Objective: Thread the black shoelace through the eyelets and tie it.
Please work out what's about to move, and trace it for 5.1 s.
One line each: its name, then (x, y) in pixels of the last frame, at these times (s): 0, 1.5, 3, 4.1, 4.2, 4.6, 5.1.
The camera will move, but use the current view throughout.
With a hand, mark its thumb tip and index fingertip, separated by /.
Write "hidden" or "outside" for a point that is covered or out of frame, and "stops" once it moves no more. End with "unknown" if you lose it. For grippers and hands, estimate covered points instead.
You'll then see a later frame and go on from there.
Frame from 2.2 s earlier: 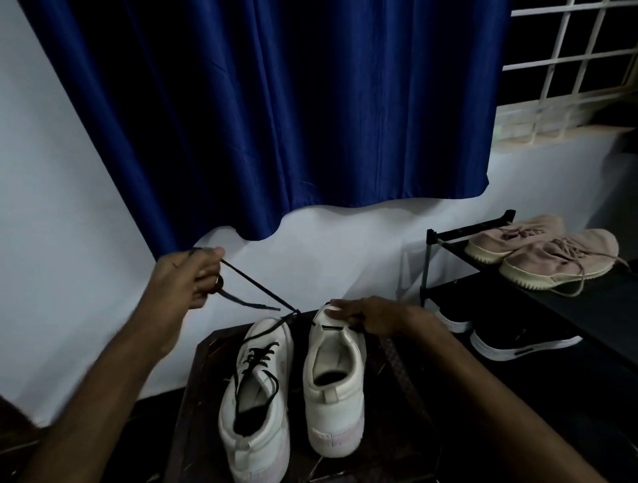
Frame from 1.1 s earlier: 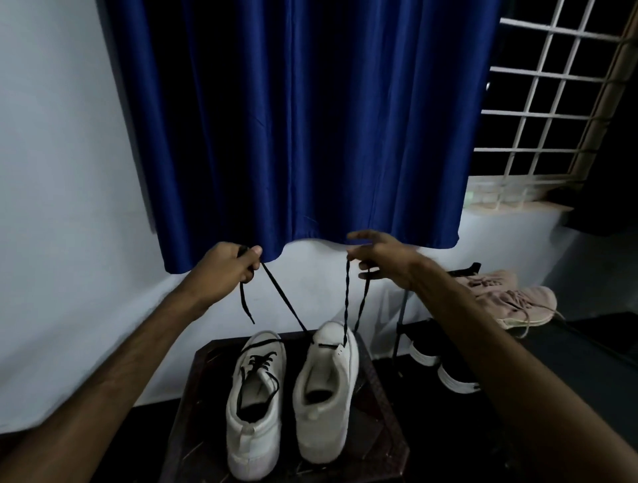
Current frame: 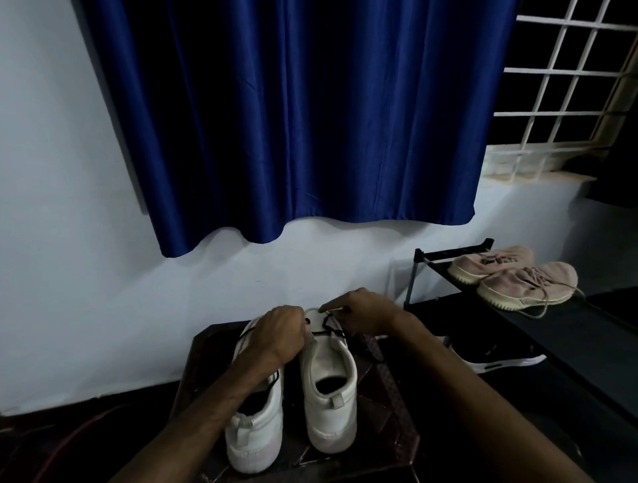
black shoelace: (323, 332) (329, 291) (276, 306) (310, 267) (311, 272) (352, 306) (279, 207)
white sneaker: (329, 383) (316, 385) stops
left hand: (304, 319)/(297, 323) (256, 176)/(263, 194) (259, 273)/(255, 273) (275, 247)/(276, 257) (258, 247)/(263, 254) (250, 192)/(264, 206) outside
right hand: (341, 315)/(322, 311) (326, 157)/(328, 165) (321, 333)/(305, 322) (367, 294)/(373, 311) (379, 300)/(379, 317) (420, 154)/(401, 145) outside

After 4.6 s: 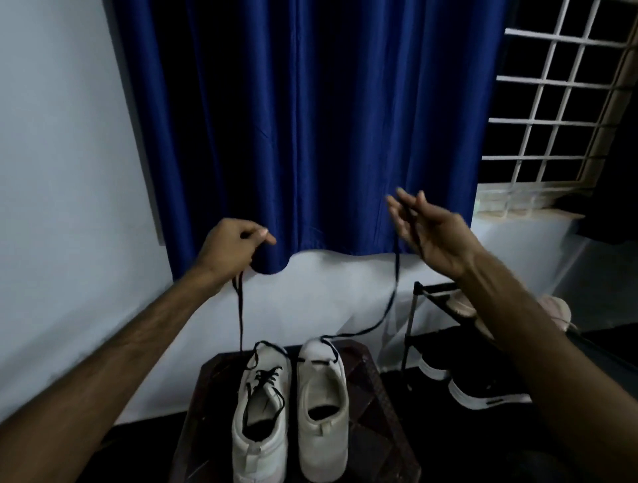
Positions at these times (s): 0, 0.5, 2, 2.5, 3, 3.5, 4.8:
black shoelace: (354, 334) (293, 246) outside (276, 320) (298, 355) (321, 360) (288, 291)
left hand: (264, 229)/(276, 241) outside outside (274, 177)/(283, 187) (304, 313)/(310, 325) (302, 338)/(309, 348) (288, 161)/(299, 166)
right hand: (413, 199)/(396, 192) outside/(341, 36) outside (365, 255)/(346, 260) (335, 357)/(338, 355) (368, 364)/(357, 357) (354, 154)/(348, 160)

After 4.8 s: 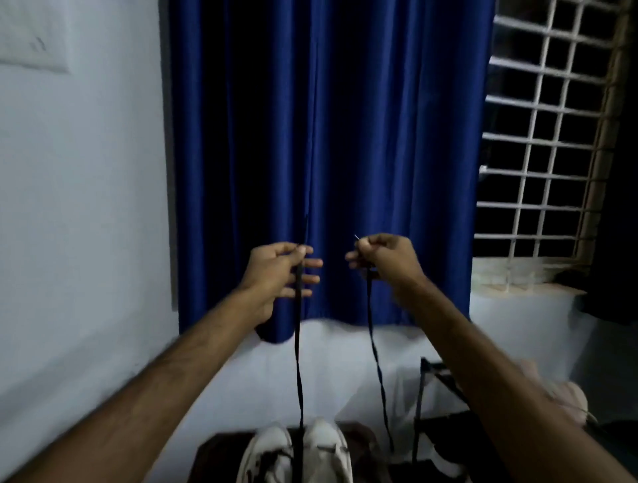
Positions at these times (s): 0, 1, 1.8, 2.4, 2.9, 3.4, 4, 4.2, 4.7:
black shoelace: (298, 368) (342, 32) (394, 364) (324, 430) (315, 441) (309, 441) (311, 439) (329, 446) (308, 438)
white sneaker: (326, 460) (326, 460) (326, 460) outside outside outside outside outside outside
left hand: (304, 249)/(314, 253) (342, 19)/(341, 28) (261, 276)/(260, 281) (329, 433)/(307, 443) (306, 437)/(294, 456) (307, 439)/(304, 461) (306, 444)/(309, 442) (303, 441)/(305, 440) (284, 407)/(289, 412)
right hand: (360, 243)/(355, 248) (356, 12)/(347, 8) (375, 224)/(373, 226) (325, 438)/(322, 436) (321, 442)/(322, 444) (317, 440)/(318, 430) (305, 449)/(316, 454) (329, 474)/(339, 454) (327, 474)/(340, 459)

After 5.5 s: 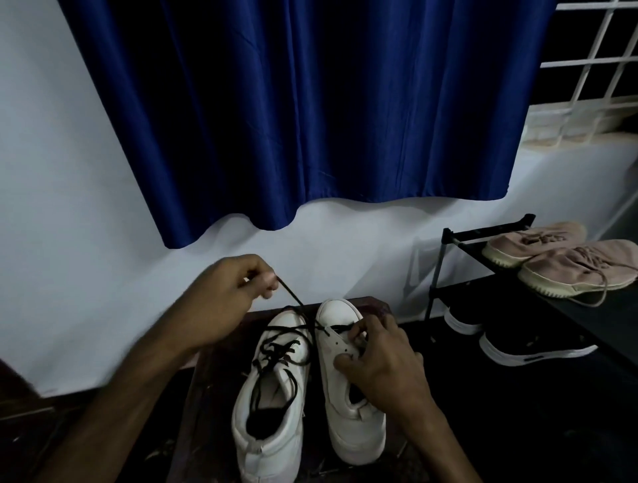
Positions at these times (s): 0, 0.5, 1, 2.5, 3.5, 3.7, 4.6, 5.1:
black shoelace: (299, 303) (307, 288) (342, 325) (334, 336) (319, 267) (308, 280) (324, 251) (322, 305)
white sneaker: (348, 383) (355, 380) (350, 380) (369, 391) stops
left hand: (272, 272)/(282, 290) (238, 190)/(225, 225) (325, 321)/(311, 322) (349, 395)/(323, 398) (336, 329)/(323, 325) (257, 232)/(292, 258) (325, 262)/(329, 284) (315, 243)/(330, 244)
right hand: (336, 356)/(350, 334) (375, 343)/(383, 335) (368, 345)/(359, 328) (310, 319)/(327, 311) (279, 181)/(277, 201) (274, 209)/(268, 228) (326, 231)/(312, 252) (315, 259)/(307, 267)

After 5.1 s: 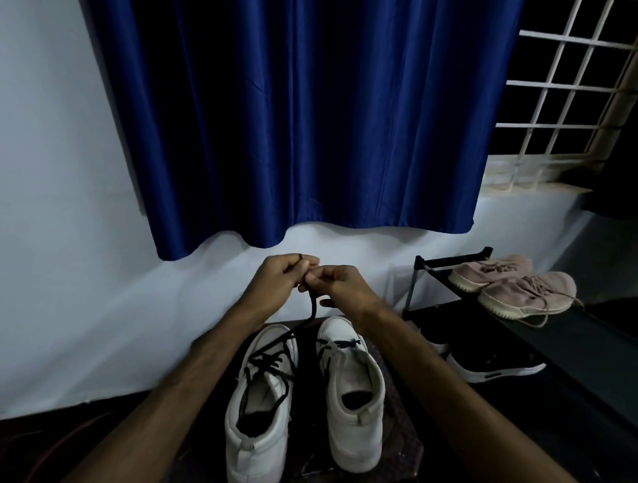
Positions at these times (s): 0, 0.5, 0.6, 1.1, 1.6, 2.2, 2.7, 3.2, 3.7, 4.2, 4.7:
black shoelace: (311, 317) (359, 340) (361, 342) (362, 342) (361, 341) (363, 341) (367, 341) (362, 342) (360, 341) (362, 340) (340, 344)
white sneaker: (352, 394) (355, 399) (356, 397) (361, 400) (360, 400) (362, 398) (366, 400) (361, 403) (350, 399) (357, 391) (352, 389)
left hand: (307, 261)/(320, 263) (359, 337)/(355, 338) (355, 346)/(357, 347) (362, 350)/(358, 343) (353, 343)/(359, 333) (346, 335)/(361, 316) (359, 340)/(362, 326) (361, 356)/(358, 331) (353, 345)/(354, 324) (374, 362)/(361, 347) (359, 361)/(339, 365)
right hand: (307, 275)/(299, 282) (355, 346)/(360, 349) (362, 346)/(369, 352) (377, 348)/(375, 358) (370, 340)/(370, 351) (364, 343)/(364, 349) (378, 349)/(379, 361) (371, 324)/(363, 350) (368, 339)/(373, 350) (375, 337)/(374, 341) (358, 349)/(365, 351)

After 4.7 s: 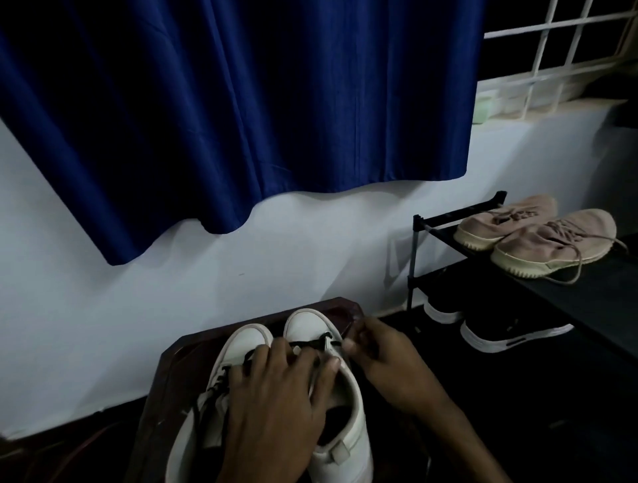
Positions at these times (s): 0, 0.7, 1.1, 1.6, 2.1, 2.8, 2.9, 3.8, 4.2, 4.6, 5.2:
white sneaker: (333, 400) (327, 396) (327, 398) (326, 397) (326, 396) (325, 400) (326, 401) (314, 420) stops
left hand: (336, 368)/(316, 371) (356, 376)/(321, 383) (352, 375)/(319, 381) (351, 374)/(320, 379) (346, 368)/(319, 375) (346, 370)/(318, 376) (348, 371)/(319, 379) (294, 346)/(291, 355) (286, 345)/(277, 374) (298, 349)/(291, 353) (252, 274)/(257, 308)
right hand: (341, 345)/(350, 346) (378, 365)/(384, 373) (382, 370)/(378, 362) (341, 343)/(345, 345) (349, 346)/(347, 342) (344, 349)/(344, 350) (351, 352)/(353, 351) (345, 351)/(352, 348) (345, 352)/(360, 358) (350, 350)/(356, 351) (347, 301)/(347, 305)

